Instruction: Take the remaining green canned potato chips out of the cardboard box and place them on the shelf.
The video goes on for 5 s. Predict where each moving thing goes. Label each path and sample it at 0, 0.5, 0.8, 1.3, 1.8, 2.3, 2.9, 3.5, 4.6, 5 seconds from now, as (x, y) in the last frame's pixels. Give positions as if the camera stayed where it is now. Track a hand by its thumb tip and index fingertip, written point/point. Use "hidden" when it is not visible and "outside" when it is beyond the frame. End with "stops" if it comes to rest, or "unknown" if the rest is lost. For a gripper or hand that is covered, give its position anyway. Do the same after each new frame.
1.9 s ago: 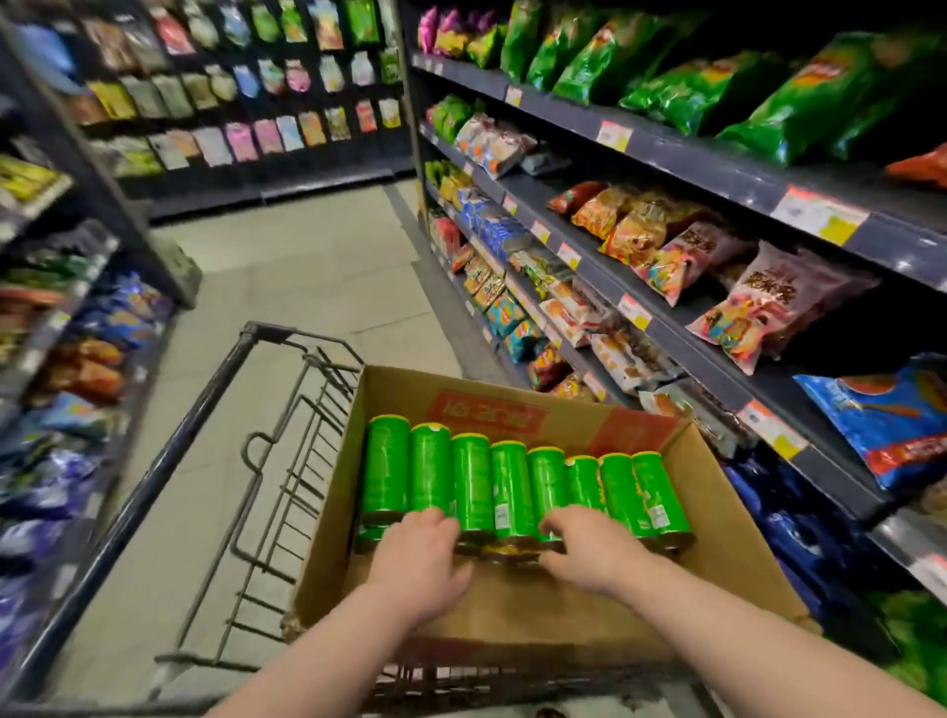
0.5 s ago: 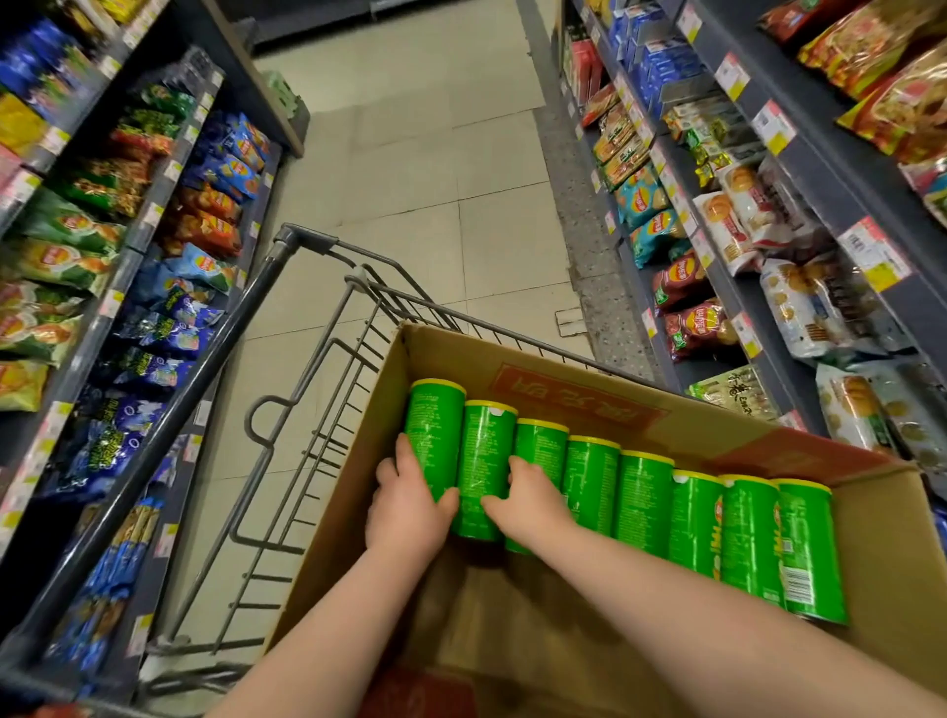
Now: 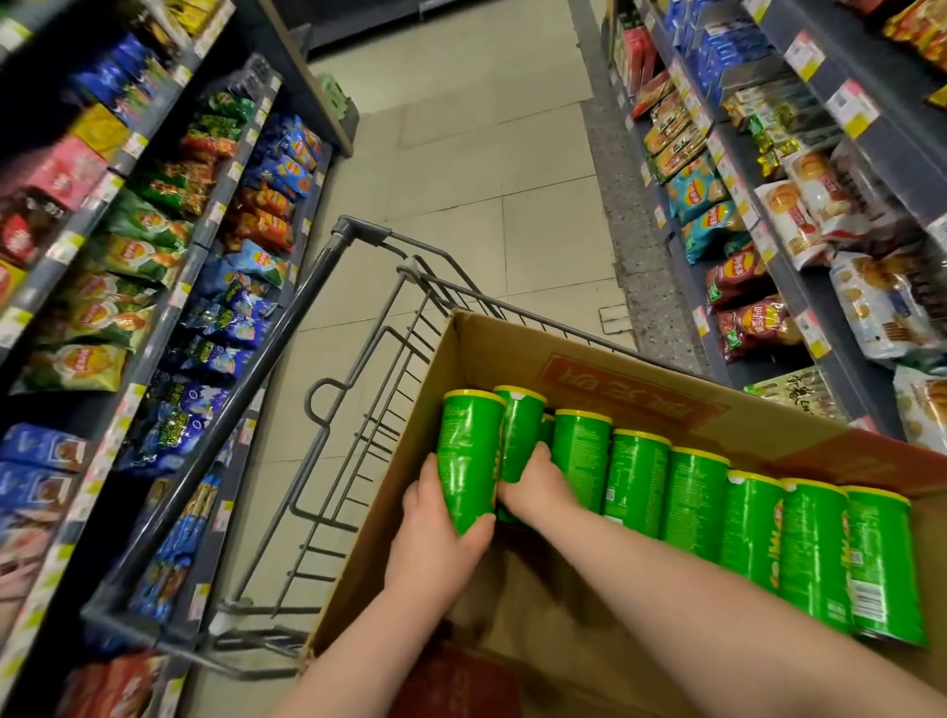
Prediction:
green potato chip can with yellow lid: (469, 456) (467, 473) (477, 522) outside outside hidden hidden hidden hidden hidden
green potato chip can with yellow lid: (516, 444) (541, 477) (579, 536) outside hidden hidden hidden hidden hidden hidden
left hand: (491, 512)/(430, 446) (492, 520)/(443, 452) (515, 561)/(465, 478) outside/(528, 611) outside unknown
right hand: (486, 477)/(530, 450) (520, 502)/(563, 473) (560, 549)/(610, 511) outside outside unknown

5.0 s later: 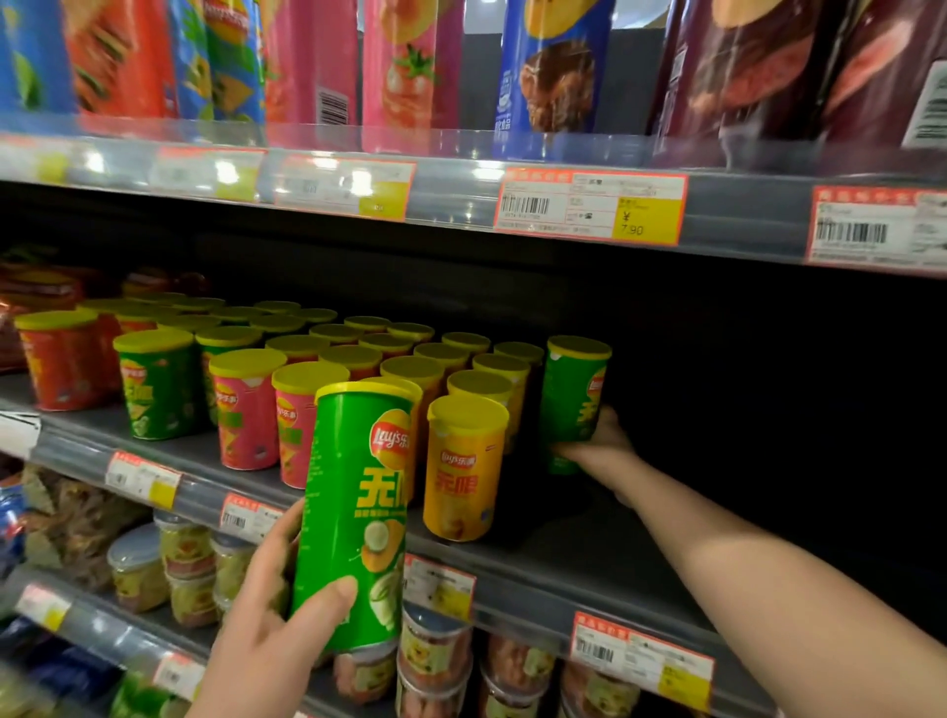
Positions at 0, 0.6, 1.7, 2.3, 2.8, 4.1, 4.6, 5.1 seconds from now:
green potato chip can with yellow lid: (355, 515) (343, 507) (656, 448) (640, 414) stops
left hand: (371, 636)/(329, 504) (326, 609)/(310, 494) (613, 610)/(596, 518) (593, 622)/(586, 536) (595, 621)/(590, 536) outside/(495, 716) outside outside
right hand: (550, 448)/(585, 412) (549, 446)/(585, 419) (627, 473)/(650, 433) (615, 451)/(648, 423) (613, 450)/(642, 430) outside outside outside

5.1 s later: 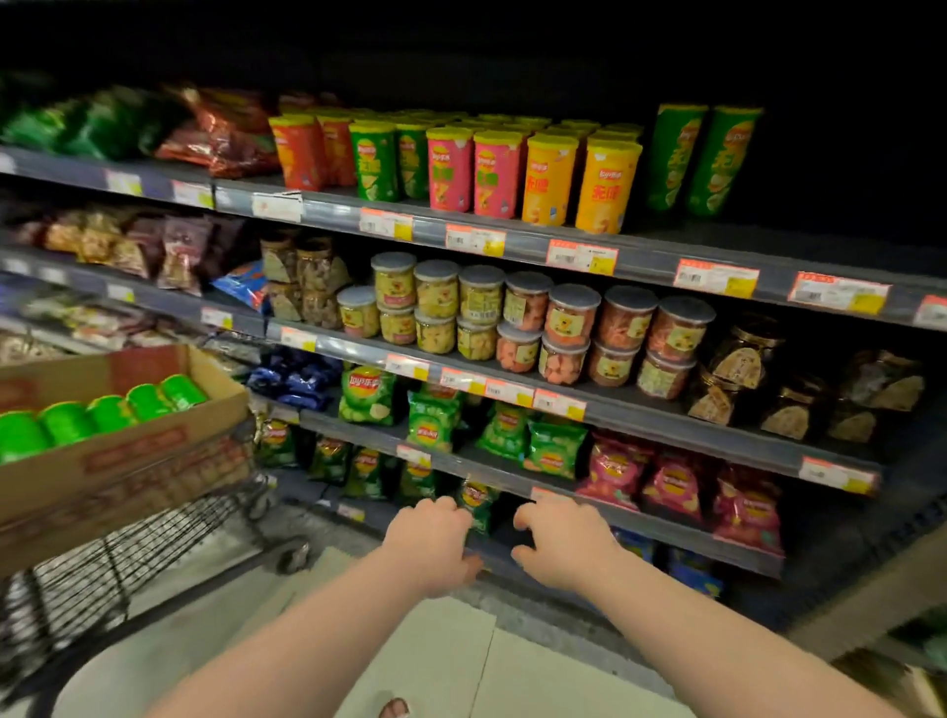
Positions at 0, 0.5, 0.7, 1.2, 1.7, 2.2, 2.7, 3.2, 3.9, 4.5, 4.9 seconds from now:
green potato chip can with yellow lid: (21, 435) (21, 435) (21, 435) (21, 435) (21, 435) (21, 435) (21, 435) outside outside (21, 440) (90, 383)
green potato chip can with yellow lid: (70, 423) (70, 423) (70, 423) (70, 423) (70, 423) (70, 423) (70, 423) (29, 453) (22, 459) (68, 421) (140, 380)
left hand: (482, 555)/(463, 526) (300, 563)/(294, 534) (196, 554)/(191, 534) (80, 540)/(81, 527) (68, 448)/(54, 453) (47, 433)/(28, 431) outside outside outside (19, 426)/(2, 437) (76, 366)/(75, 377)
right hand: (509, 539)/(515, 514) (356, 541)/(366, 526) (250, 527)/(265, 511) (135, 510)/(159, 498) (117, 429)/(131, 422) (107, 406)/(114, 402) (48, 422)/(64, 420) (18, 459)/(46, 447) outside/(49, 443) (38, 419)/(85, 406) (101, 380)/(145, 368)

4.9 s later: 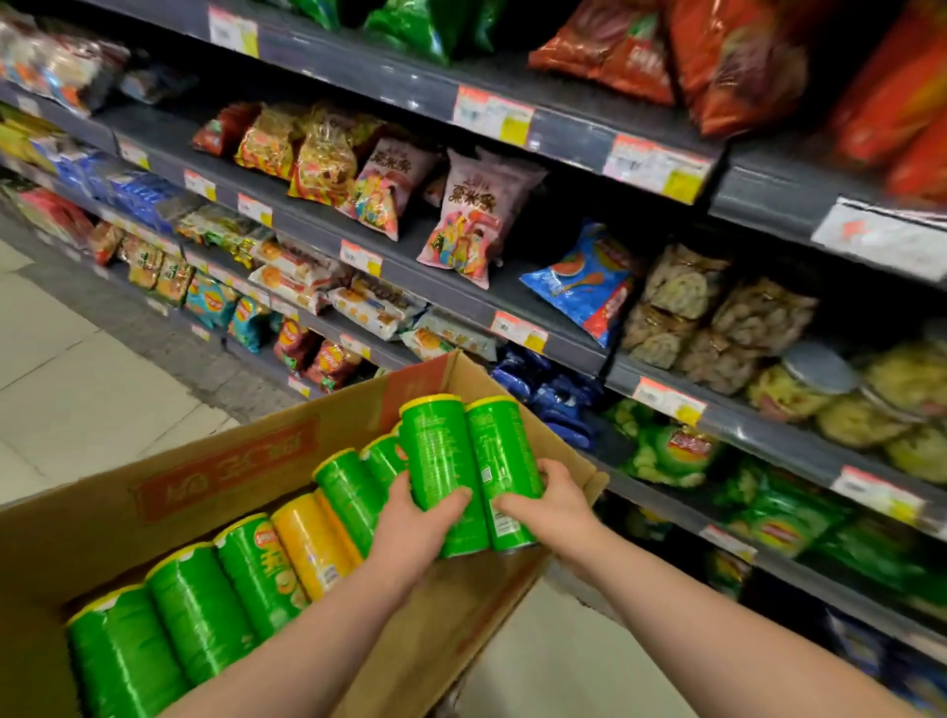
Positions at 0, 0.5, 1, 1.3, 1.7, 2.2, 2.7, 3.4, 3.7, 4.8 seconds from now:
green potato chip can with yellow lid: (442, 474) (819, 669) outside outside outside outside outside outside outside outside
green potato chip can with yellow lid: (507, 472) outside outside outside hidden outside outside outside outside outside
left hand: (481, 487)/(439, 474) (843, 706)/(785, 642) outside outside outside outside outside outside outside outside
right hand: (495, 499)/(525, 462) outside/(925, 710) outside outside outside outside outside outside outside outside

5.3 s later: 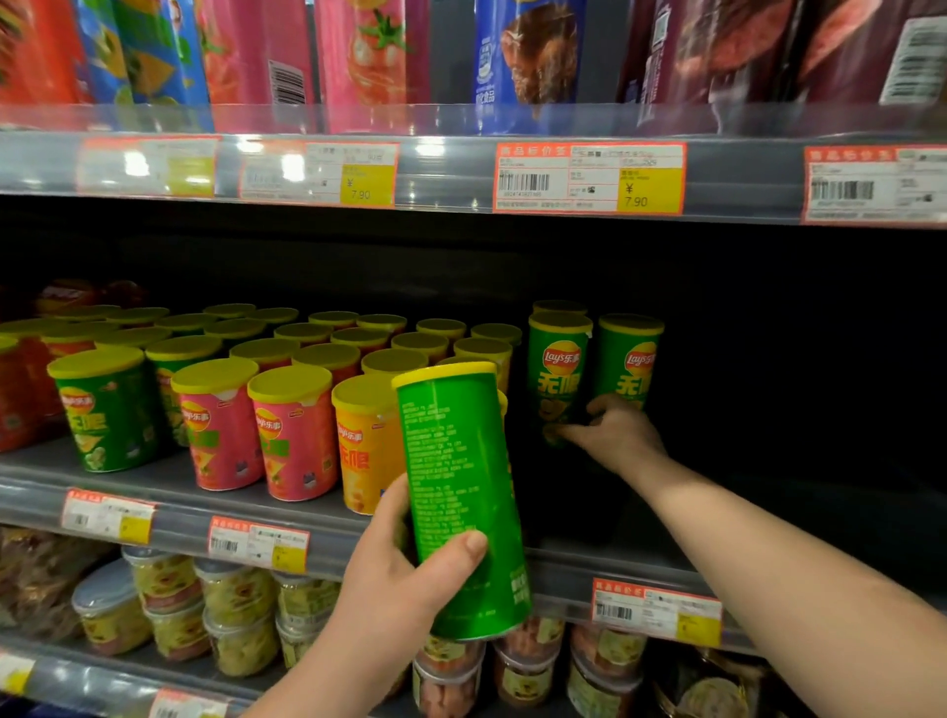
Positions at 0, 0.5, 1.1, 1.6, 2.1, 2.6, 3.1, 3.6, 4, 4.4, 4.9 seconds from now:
green potato chip can with yellow lid: (463, 500) (640, 461) (639, 413) (622, 391) (620, 389) (624, 388) (630, 400) (630, 400) hidden hidden hidden
left hand: (491, 549)/(459, 467) (652, 496)/(626, 429) (615, 584)/(594, 503) (614, 579)/(595, 503) (613, 581)/(599, 503) (607, 575)/(592, 504) (524, 643)/(519, 560) outside outside unknown
right hand: (556, 425)/(583, 409) (653, 492)/(613, 425) (611, 463)/(648, 414) (598, 438)/(628, 404) (598, 439)/(627, 404) (611, 450)/(638, 419) (579, 533)/(582, 494) outside outside outside outside

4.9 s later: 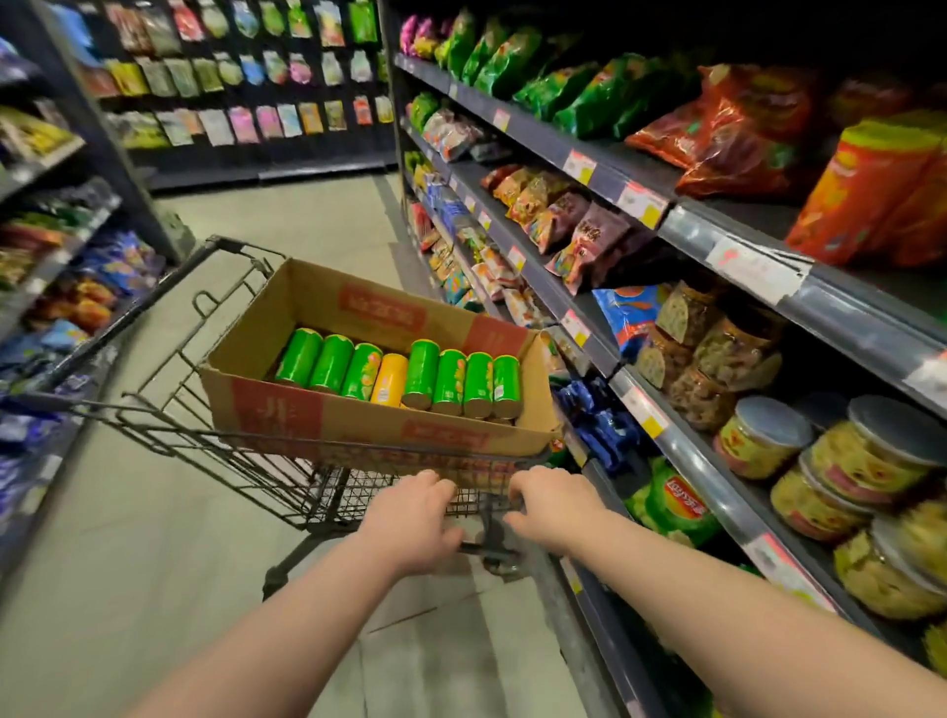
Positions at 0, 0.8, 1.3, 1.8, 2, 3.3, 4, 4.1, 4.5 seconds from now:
green potato chip can with yellow lid: (420, 373) (420, 373) (420, 373) (420, 373) (420, 373) (421, 365) (422, 337) (430, 346) (468, 388)
green potato chip can with yellow lid: (450, 380) (450, 380) (450, 380) (450, 380) (450, 380) (457, 379) (462, 356) (464, 363) (506, 424)
left hand: (462, 524)/(450, 492) (424, 401)/(420, 386) (409, 395)/(413, 382) (411, 389)/(406, 383) (417, 387)/(409, 375) (435, 367)/(418, 372) (428, 345)/(427, 337) (433, 355)/(436, 348) (464, 401)/(475, 392)
right hand: (503, 508)/(507, 489) (453, 399)/(463, 394) (452, 392)/(463, 392) (450, 383)/(458, 383) (446, 386)/(459, 380) (441, 382)/(468, 380) (437, 363)/(470, 357) (436, 367)/(475, 363) (482, 428)/(517, 421)

